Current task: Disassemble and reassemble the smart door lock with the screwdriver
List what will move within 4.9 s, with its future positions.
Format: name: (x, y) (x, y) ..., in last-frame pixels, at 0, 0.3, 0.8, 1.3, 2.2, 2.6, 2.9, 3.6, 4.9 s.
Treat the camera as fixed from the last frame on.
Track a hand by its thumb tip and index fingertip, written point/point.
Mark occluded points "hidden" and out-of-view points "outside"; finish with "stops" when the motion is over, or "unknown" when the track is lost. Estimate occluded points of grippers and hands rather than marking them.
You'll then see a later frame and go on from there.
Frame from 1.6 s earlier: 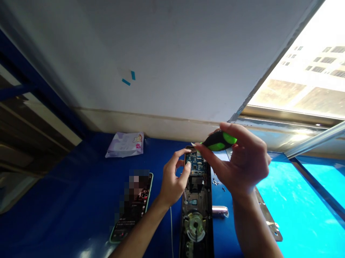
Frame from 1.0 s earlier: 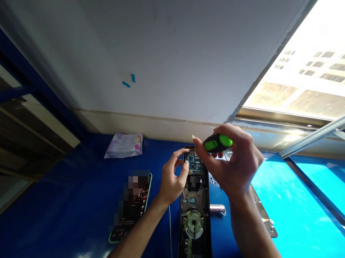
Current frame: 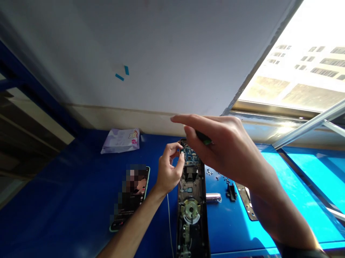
green and black screwdriver: (204, 138) (203, 140) (207, 135) (210, 133) (212, 132) (216, 134) (220, 132) (220, 130) (230, 129)
right hand: (186, 131)/(171, 123) (192, 142)/(178, 133) (191, 136)/(190, 131) (186, 132)/(191, 130) (200, 126)/(194, 123) (204, 130)/(201, 120) (205, 132)/(207, 114) (210, 136)/(210, 110) (219, 134)/(223, 117)

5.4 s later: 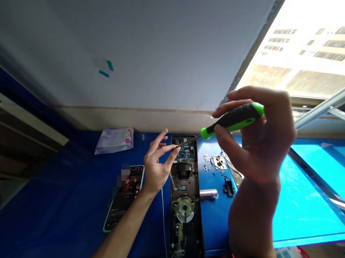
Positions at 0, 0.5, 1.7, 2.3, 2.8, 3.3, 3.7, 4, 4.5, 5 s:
green and black screwdriver: (231, 121) (265, 130) (261, 139) (219, 130) (196, 135) (195, 137) (193, 138) (195, 138) (188, 144) (188, 150)
right hand: (217, 126)/(229, 106) (252, 135)/(255, 115) (252, 146)/(247, 132) (202, 138)/(214, 118) (181, 143)/(179, 126) (185, 141)/(182, 127) (185, 144)/(179, 127) (184, 145)/(181, 129) (176, 150)/(173, 137) (150, 144)/(185, 158)

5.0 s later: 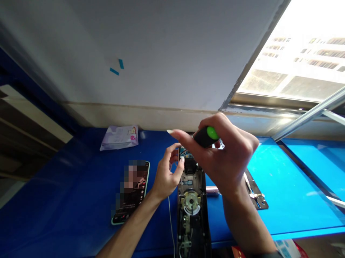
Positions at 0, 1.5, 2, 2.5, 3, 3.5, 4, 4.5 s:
green and black screwdriver: (204, 138) (205, 133) (200, 135) (200, 133) (203, 133) (207, 132) stops
right hand: (170, 131)/(199, 146) (173, 126)/(190, 131) (190, 131)/(178, 121) (191, 135)/(181, 125) (196, 136)/(186, 125) (196, 130)/(191, 122) (192, 129)/(189, 123) (188, 130)/(189, 125)

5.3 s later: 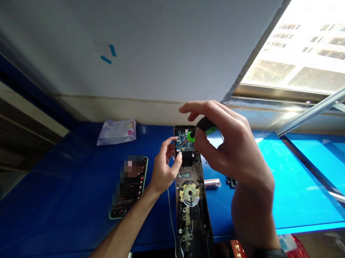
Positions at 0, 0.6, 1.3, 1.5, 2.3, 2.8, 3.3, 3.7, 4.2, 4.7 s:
green and black screwdriver: (204, 128) (200, 127) (202, 130) (204, 130) (206, 130) (209, 130) (209, 127) (206, 126) (205, 126) (217, 121)
left hand: (181, 153)/(178, 139) (184, 155)/(178, 139) (182, 154)/(178, 139) (183, 154)/(178, 139) (183, 154)/(179, 139) (181, 152)/(177, 138) (182, 151)/(178, 137) (180, 152)/(177, 137) (178, 151)/(179, 141) (181, 152)/(182, 147)
right hand: (198, 132)/(178, 113) (185, 132)/(176, 117) (194, 130)/(176, 114) (187, 132)/(181, 121) (199, 131)/(180, 117) (184, 130)/(191, 133) (185, 128)/(186, 122) (190, 130)/(181, 115) (192, 128)/(182, 111) (206, 132)/(192, 93)

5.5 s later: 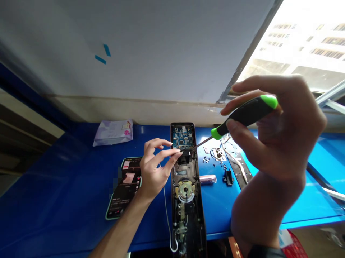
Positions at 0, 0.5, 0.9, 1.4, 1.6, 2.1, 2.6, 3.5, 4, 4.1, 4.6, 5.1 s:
green and black screwdriver: (243, 117) (259, 130) (263, 133) (268, 132) (268, 132) (263, 133) (248, 130) (210, 176) (200, 194) (201, 194) (203, 193) (202, 198)
black smart door lock body: (186, 182) (186, 182) (186, 182) (186, 182) (186, 182) (186, 182) (186, 182) (179, 187) (180, 187) (180, 187) stops
left hand: (179, 153)/(179, 152) (210, 153)/(209, 165) (211, 153)/(213, 163) (208, 158)/(210, 157) (210, 155)/(211, 158) (214, 155)/(214, 161) (208, 162)/(210, 154) (192, 171)/(193, 146) (192, 166)/(194, 144) (192, 166)/(194, 144) (188, 154)/(189, 137) (187, 154)/(189, 138)
right hand: (226, 128)/(233, 96) (246, 137)/(238, 121) (251, 138)/(241, 125) (257, 136)/(247, 126) (257, 137)/(247, 126) (251, 136)/(243, 127) (236, 135)/(231, 125) (205, 174)/(207, 176) (198, 189)/(196, 184) (198, 189)/(196, 183) (200, 186)/(198, 185) (211, 167)/(202, 161)

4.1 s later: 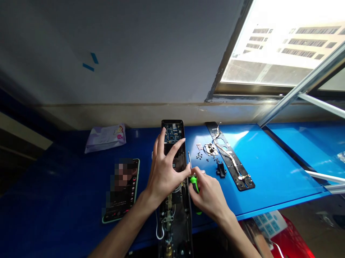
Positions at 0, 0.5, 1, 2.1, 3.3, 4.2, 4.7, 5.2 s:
green and black screwdriver: (196, 188) (197, 186) (197, 191) (197, 191) (197, 191) (197, 191) (196, 186) (191, 176)
black smart door lock body: (175, 182) (175, 179) (175, 179) (174, 174) (173, 174) (174, 175) (170, 173) (168, 160)
left hand: (185, 161)/(184, 140) (180, 150)/(179, 134) (179, 150)/(180, 135) (169, 148)/(159, 130) (166, 152)/(159, 131) (163, 161)/(157, 144) (159, 154)/(154, 140) (159, 140)/(157, 129)
right hand: (193, 183)/(191, 178) (195, 181)/(193, 180) (202, 161)/(194, 156) (172, 140)/(168, 137) (176, 131)/(173, 131) (196, 164)/(201, 166) (194, 178)/(195, 179) (187, 168)/(192, 173)

